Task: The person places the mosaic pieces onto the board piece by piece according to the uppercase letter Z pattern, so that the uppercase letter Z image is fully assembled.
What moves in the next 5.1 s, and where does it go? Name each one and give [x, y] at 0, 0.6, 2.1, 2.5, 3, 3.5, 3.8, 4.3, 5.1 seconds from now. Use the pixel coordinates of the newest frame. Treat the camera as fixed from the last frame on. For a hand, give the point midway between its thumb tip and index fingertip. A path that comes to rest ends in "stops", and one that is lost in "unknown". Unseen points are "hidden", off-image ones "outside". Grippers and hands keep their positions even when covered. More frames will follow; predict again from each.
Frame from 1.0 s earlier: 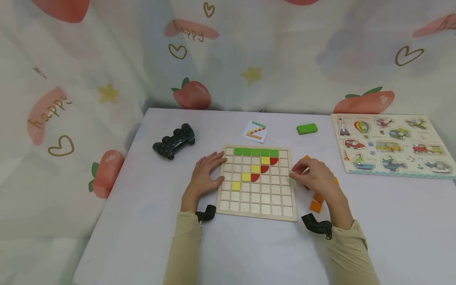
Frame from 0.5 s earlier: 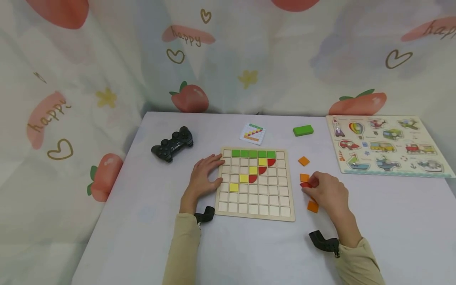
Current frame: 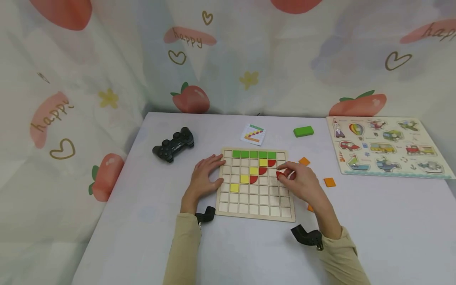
red quarter-circle mosaic piece: [279, 175] [246, 189] stops
orange square mosaic piece: [304, 162] [304, 162] [302, 162] [258, 173] [236, 196] stops
orange square mosaic piece: [304, 178] [304, 178] [304, 178] [304, 178] [304, 178] [304, 178] [304, 178] [304, 177] [260, 187]
right hand: [286, 174] [254, 184] [304, 160] [262, 175] [241, 198] [238, 199] [240, 197] [300, 178] [268, 188]

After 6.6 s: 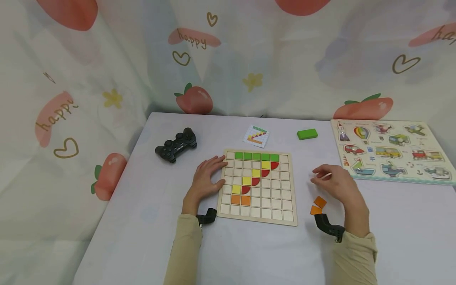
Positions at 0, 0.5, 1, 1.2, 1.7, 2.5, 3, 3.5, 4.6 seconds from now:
orange square mosaic piece: [332, 186] [332, 186] [319, 181] [299, 182] [258, 199] [256, 201] stops
orange square mosaic piece: [320, 202] [320, 202] [320, 202] [320, 202] [320, 202] [320, 202] [320, 203] [317, 187] [268, 203]
right hand: [317, 177] [341, 187] [330, 181] [309, 181] [269, 196] [268, 196] [323, 195] [324, 187] [274, 200]

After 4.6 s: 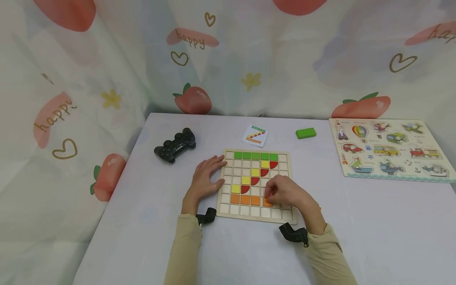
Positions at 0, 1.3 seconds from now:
right hand: [274, 199] [320, 209]

